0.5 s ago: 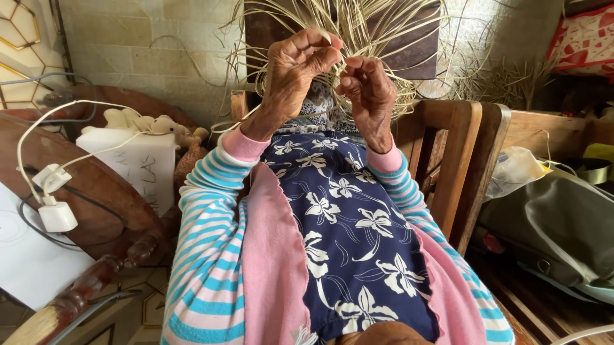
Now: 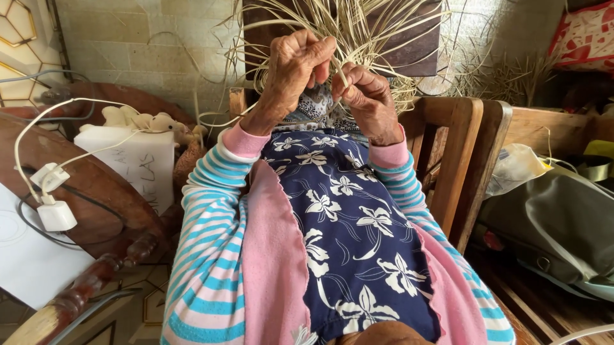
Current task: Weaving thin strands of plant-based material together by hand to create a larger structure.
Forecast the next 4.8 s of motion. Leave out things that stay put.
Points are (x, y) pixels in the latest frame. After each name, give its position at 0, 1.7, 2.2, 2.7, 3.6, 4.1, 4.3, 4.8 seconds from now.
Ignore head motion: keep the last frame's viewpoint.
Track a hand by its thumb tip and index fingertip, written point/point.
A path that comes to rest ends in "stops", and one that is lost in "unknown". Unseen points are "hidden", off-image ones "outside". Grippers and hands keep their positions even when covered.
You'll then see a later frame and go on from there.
long pale straw strand: (339, 70) (304, 83) (311, 81) (381, 51) (535, 41) (578, 60) (485, 24) (378, 59)
right hand: (344, 90)/(340, 92) (423, 152)/(425, 156) (425, 157)/(426, 161) (390, 91)/(393, 93) (554, 124)/(566, 116) (578, 142)/(564, 162) (425, 69)/(427, 72) (382, 68)/(382, 69)

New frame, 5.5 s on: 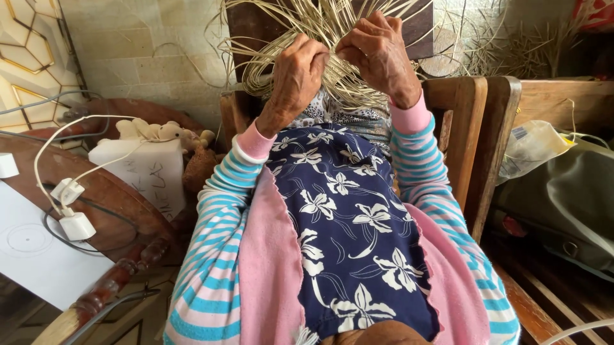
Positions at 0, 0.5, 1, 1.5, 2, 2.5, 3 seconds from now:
long pale straw strand: (332, 51) (326, 54) (323, 56) (328, 56) (345, 46) (392, 59) (451, 75)
left hand: (328, 52)/(325, 55) (317, 60)/(316, 62) (308, 57)/(312, 58) (310, 58)/(312, 62) (306, 55)/(310, 65) (313, 57)/(312, 66) (309, 60)/(310, 69)
right hand: (337, 48)/(343, 50) (332, 39)/(340, 45) (330, 43)/(335, 47) (335, 45)/(339, 39) (356, 54)/(345, 50) (322, 96)/(323, 69) (363, 72)/(371, 48)

